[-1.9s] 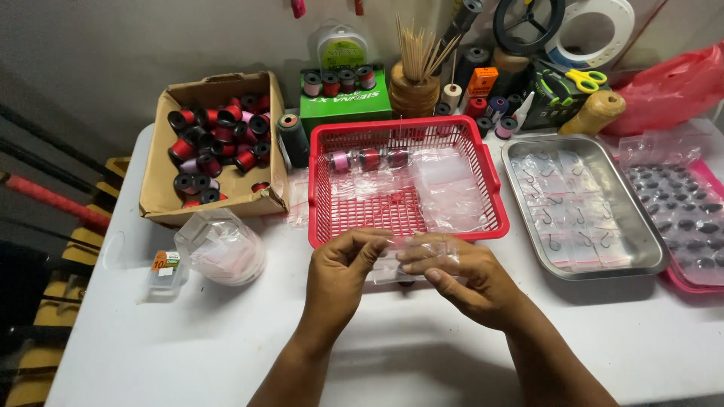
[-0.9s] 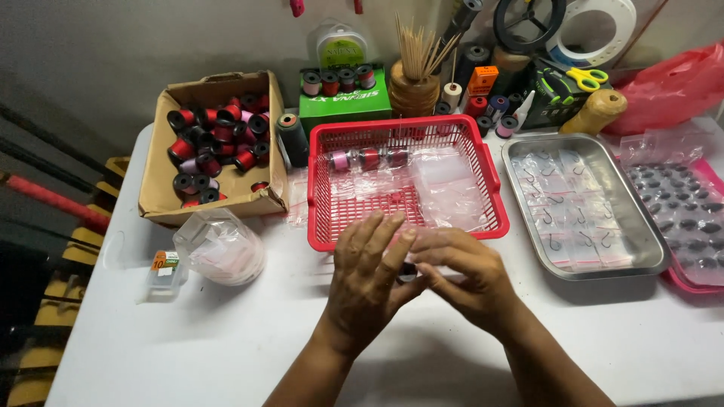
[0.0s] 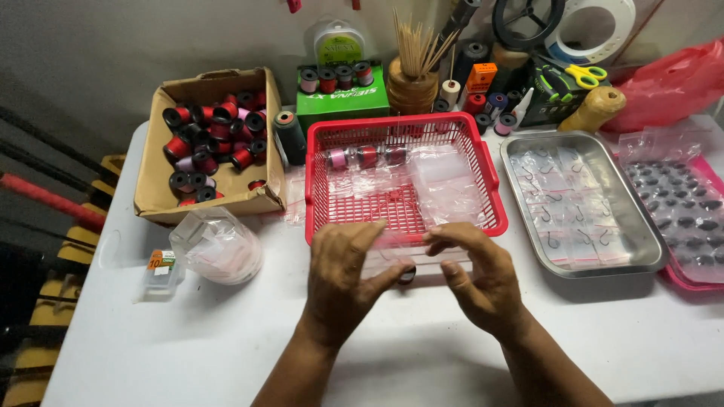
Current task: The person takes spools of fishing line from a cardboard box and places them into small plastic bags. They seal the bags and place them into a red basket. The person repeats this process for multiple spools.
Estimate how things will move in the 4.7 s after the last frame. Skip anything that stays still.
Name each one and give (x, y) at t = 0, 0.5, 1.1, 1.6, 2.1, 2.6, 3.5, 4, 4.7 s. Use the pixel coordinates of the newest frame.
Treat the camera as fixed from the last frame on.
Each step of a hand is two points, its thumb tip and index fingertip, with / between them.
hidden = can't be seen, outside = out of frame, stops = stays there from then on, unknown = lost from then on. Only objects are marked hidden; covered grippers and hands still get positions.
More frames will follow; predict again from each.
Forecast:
dark red fishing line spool with black ends: (405, 272) (405, 272) (405, 272) (405, 272) (403, 268) (418, 239) (423, 234) (416, 238) (407, 238)
small clear zip bag: (396, 245) (358, 236) (369, 236) (366, 235) (358, 230) (369, 232) (399, 246) stops
left hand: (407, 263)/(381, 227) (385, 249)/(350, 208) (391, 252)/(366, 208) (388, 249)/(354, 201) (383, 241)/(342, 199) (392, 247)/(358, 207) (421, 263)/(400, 222) stops
right hand: (445, 264)/(434, 233) (412, 265)/(404, 261) (412, 289)/(399, 254) (413, 291)/(400, 256) (406, 289)/(400, 267) (418, 263)/(419, 229) (421, 248)/(432, 237) (417, 251)/(424, 242) (410, 257)/(423, 244)

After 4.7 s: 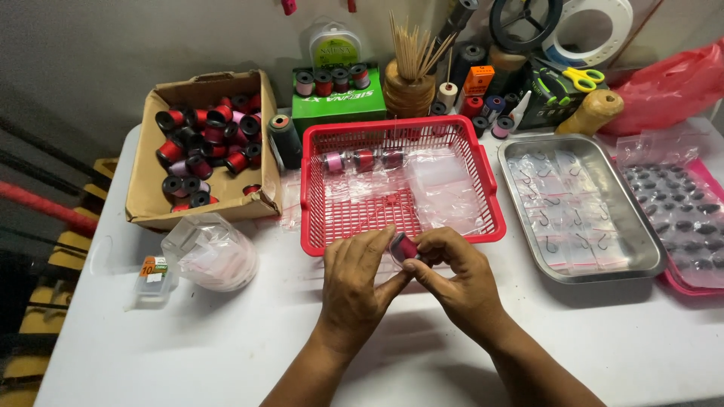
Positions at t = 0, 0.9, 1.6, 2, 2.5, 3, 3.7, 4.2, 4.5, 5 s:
dark red fishing line spool with black ends: (404, 249) (402, 249) (408, 244) (412, 247) (411, 255) (407, 264) (397, 260) (402, 262) (404, 254) (389, 251)
small clear zip bag: (393, 259) (391, 258) (395, 261) (405, 275) (404, 284) (403, 286) (394, 280) (397, 285) (393, 274) (387, 275)
left hand: (416, 268)/(394, 227) (412, 264)/(389, 227) (416, 273)/(396, 229) (392, 249)/(392, 242) (386, 247)/(393, 250) (388, 250)/(396, 250) (373, 243)/(387, 245) (387, 247)/(397, 249) (405, 258)/(396, 243) (386, 249)/(382, 234)
right hand: (408, 265)/(420, 251) (411, 260)/(415, 249) (414, 262)/(421, 240) (417, 266)/(415, 239) (413, 277)/(416, 240) (414, 267)/(412, 265) (403, 279)/(400, 248) (412, 266)/(406, 258) (414, 269)/(408, 239) (408, 271)/(407, 240)

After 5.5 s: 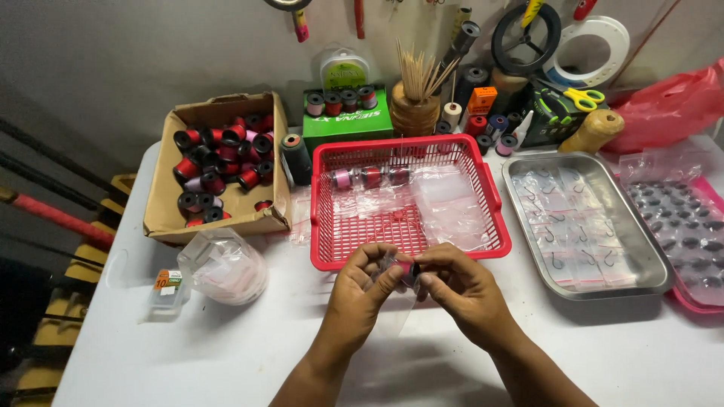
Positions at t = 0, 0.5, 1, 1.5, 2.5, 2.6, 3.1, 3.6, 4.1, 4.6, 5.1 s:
dark red fishing line spool with black ends: (404, 271) (405, 274) (405, 294) (418, 294) (418, 303) (417, 302) (402, 283) (410, 289) (406, 286) (407, 273) (412, 272)
small clear zip bag: (396, 296) (394, 303) (393, 308) (411, 311) (417, 296) (417, 295) (402, 270) (410, 273) (408, 274) (408, 267) (412, 265)
left hand: (400, 269)/(396, 253) (395, 263)/(394, 250) (399, 275)/(405, 265) (405, 281)/(416, 269) (421, 296)/(422, 278) (423, 294)/(418, 282) (404, 271)/(394, 276) (395, 266)/(402, 265) (397, 267)/(396, 264) (396, 267)/(402, 259) (394, 268)/(403, 259)
right hand: (423, 280)/(415, 262) (421, 284)/(418, 277) (425, 300)/(420, 298) (445, 272)/(441, 272) (443, 280)/(439, 280) (444, 281)/(442, 283) (418, 278)/(413, 259) (435, 263)/(432, 272) (429, 267)/(425, 269) (432, 261)/(424, 259) (432, 263)/(423, 255)

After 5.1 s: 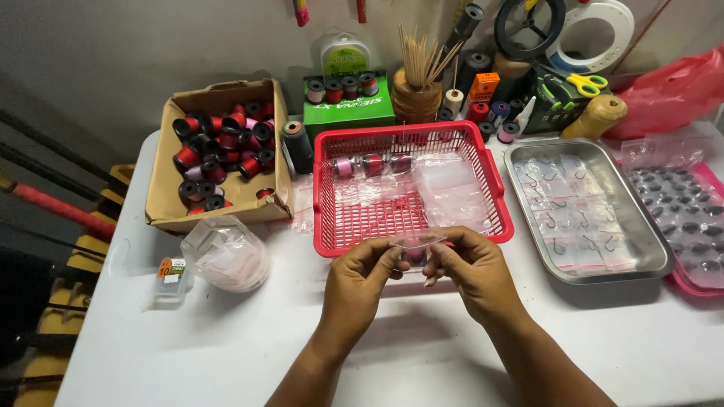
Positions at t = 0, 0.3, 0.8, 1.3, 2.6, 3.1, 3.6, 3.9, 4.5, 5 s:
dark red fishing line spool with black ends: (415, 257) (417, 261) (413, 263) (415, 256) (407, 240) (408, 239) (409, 242) (409, 242) (412, 245) (417, 248)
left hand: (398, 253)/(405, 244) (390, 250)/(399, 237) (395, 251)/(397, 243) (399, 251)/(403, 246) (403, 270)/(404, 255) (402, 269)/(405, 256) (401, 269)/(406, 257) (403, 268)/(406, 258) (406, 270)/(408, 259) (416, 277)/(415, 264)
right hand: (435, 247)/(425, 240) (438, 245)/(428, 243) (437, 244)/(423, 239) (431, 245)/(419, 239) (445, 254)/(446, 249) (449, 258)/(448, 255) (440, 264)/(439, 256) (440, 265)/(439, 259) (442, 266)/(432, 260) (439, 273)/(439, 268)

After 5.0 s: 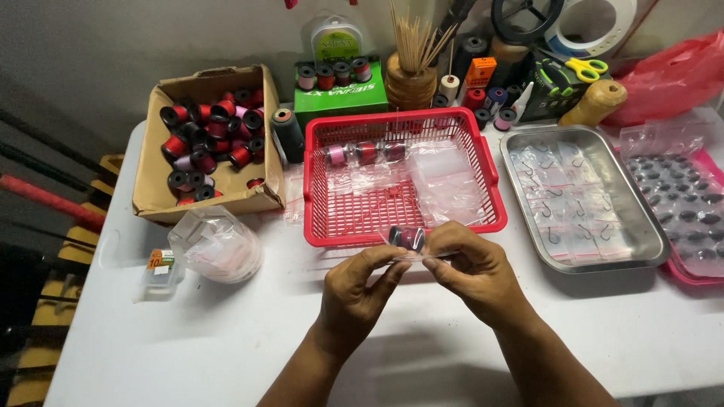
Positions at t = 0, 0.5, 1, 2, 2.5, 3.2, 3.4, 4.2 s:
dark red fishing line spool with black ends: (406, 239) (401, 239) (366, 222) (411, 269) (417, 283) (417, 277) stops
small clear zip bag: (407, 244) (404, 243) (370, 227) (414, 263) (417, 278) (428, 270) (430, 271) (423, 268)
left hand: (405, 269)/(404, 255) (395, 264)/(398, 253) (343, 244)/(343, 238) (393, 258)/(393, 254) (417, 272)/(416, 273) (411, 267)/(412, 264) (412, 270)/(409, 270) (400, 268)/(400, 267)
right hand: (429, 264)/(429, 259) (435, 263)/(437, 258) (469, 237)/(469, 234) (430, 264)/(419, 248) (420, 277)/(421, 269) (419, 270)/(419, 268) (419, 271)/(421, 268) (438, 264)/(421, 258)

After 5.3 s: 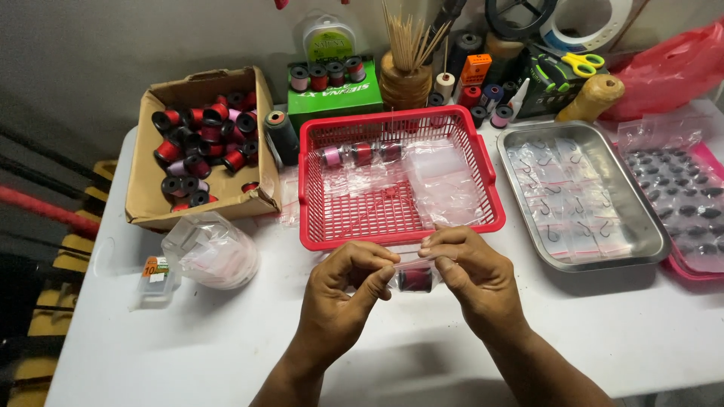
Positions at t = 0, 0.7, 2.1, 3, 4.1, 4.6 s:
dark red fishing line spool with black ends: (415, 278) (411, 276) (420, 257) (425, 283) (432, 270) (344, 197)
small clear zip bag: (415, 271) (413, 270) (421, 249) (440, 274) (443, 265) (346, 189)
left hand: (389, 270)/(389, 272) (387, 267)/(382, 273) (405, 272)/(394, 235) (415, 301)/(424, 270) (424, 315)/(421, 294) (422, 306)/(421, 298)
right hand: (440, 259)/(423, 257) (445, 259)/(432, 252) (438, 243)/(429, 244) (441, 271)/(442, 260) (460, 259)/(450, 253) (354, 182)/(351, 185)

